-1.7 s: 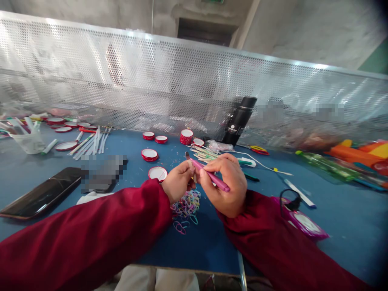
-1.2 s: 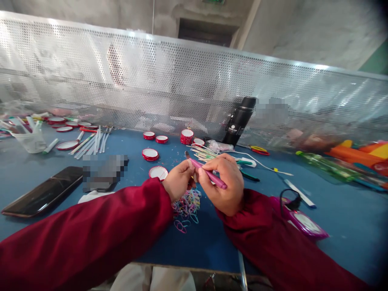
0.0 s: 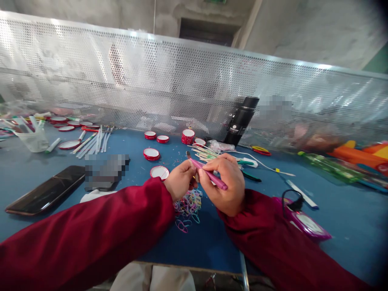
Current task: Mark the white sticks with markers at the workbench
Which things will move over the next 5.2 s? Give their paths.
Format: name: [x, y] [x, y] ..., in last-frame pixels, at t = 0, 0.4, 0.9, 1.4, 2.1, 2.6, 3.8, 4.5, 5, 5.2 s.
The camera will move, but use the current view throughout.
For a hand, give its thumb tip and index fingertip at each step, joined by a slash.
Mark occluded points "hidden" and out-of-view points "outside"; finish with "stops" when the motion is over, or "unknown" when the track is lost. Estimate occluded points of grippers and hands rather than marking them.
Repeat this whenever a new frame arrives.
left hand: [198, 166]/[199, 173] [201, 172]/[199, 174] [205, 175]/[201, 175] [201, 171]/[200, 174] stops

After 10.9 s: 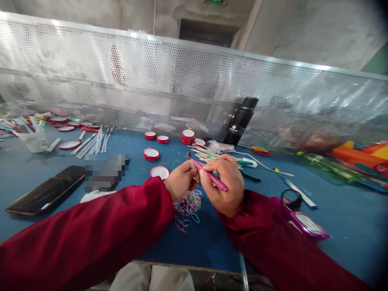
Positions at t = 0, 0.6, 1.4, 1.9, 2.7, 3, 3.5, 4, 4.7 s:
pink marker: [209, 175] [210, 174] [210, 174] [210, 174] [210, 174] [216, 166] [223, 167] [216, 171] [214, 169]
right hand: [205, 171]/[206, 171] [205, 171]/[207, 171] [205, 171]/[207, 171] [203, 172]/[205, 171] [204, 170]/[207, 169] [208, 168]/[211, 163] [213, 165]/[212, 160] [207, 167]/[211, 166] [207, 168]/[209, 166]

